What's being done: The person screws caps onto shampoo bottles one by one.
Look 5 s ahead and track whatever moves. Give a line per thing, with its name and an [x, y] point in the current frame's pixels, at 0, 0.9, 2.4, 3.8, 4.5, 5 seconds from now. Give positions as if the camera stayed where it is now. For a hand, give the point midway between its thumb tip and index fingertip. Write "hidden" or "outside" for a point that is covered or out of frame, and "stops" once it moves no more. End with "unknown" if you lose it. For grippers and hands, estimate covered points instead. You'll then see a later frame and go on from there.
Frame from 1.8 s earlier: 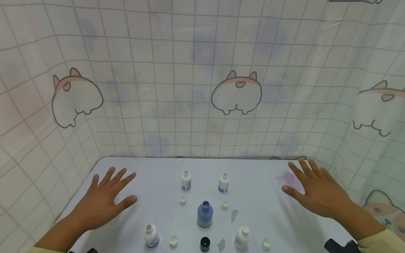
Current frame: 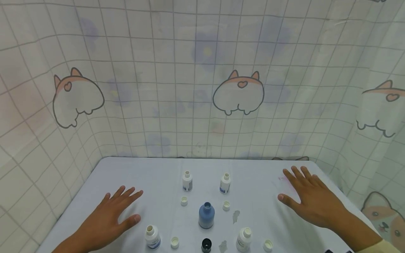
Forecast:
left hand: [144, 201] [148, 213] [154, 230] stops
right hand: [279, 180] [277, 182] [269, 184] [259, 187] [253, 193] [247, 198]

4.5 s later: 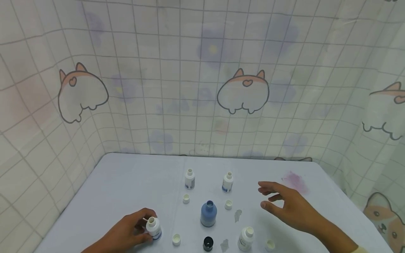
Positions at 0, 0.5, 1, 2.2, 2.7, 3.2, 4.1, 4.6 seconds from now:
right hand: [256, 192] [250, 197] [243, 201] [228, 207] [224, 209] [219, 212] [211, 214] [206, 218]

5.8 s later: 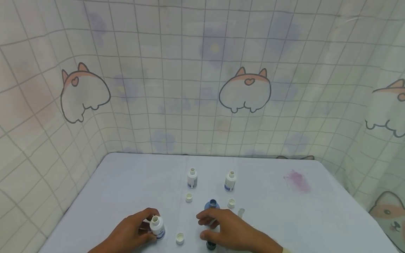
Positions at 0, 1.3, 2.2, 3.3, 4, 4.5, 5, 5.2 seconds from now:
white screw cap: [180, 238] [180, 238] [180, 238] [180, 238] [180, 236] [180, 231] [179, 227] [179, 226]
right hand: [198, 223] [189, 226] [182, 231] [177, 232] [178, 233] [179, 229] [177, 224] [177, 223]

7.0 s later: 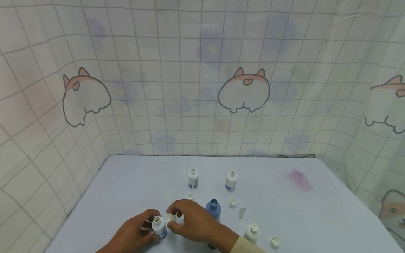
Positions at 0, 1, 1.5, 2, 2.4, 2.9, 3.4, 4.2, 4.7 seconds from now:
white screw cap: [170, 218] [165, 218] [165, 217] [163, 216] [161, 215] [158, 216] [156, 218] stops
right hand: [169, 215] [164, 215] [164, 214] [162, 213] [159, 213] [156, 213] stops

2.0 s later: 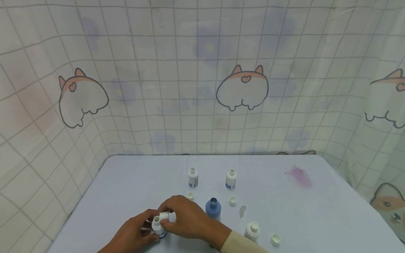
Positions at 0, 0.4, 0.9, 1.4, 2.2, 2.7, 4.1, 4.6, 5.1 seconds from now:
white screw cap: [163, 216] [161, 215] [158, 216] [156, 218] stops
right hand: [162, 213] [159, 213] [156, 213] [154, 217] [154, 216] [155, 215] [157, 217] stops

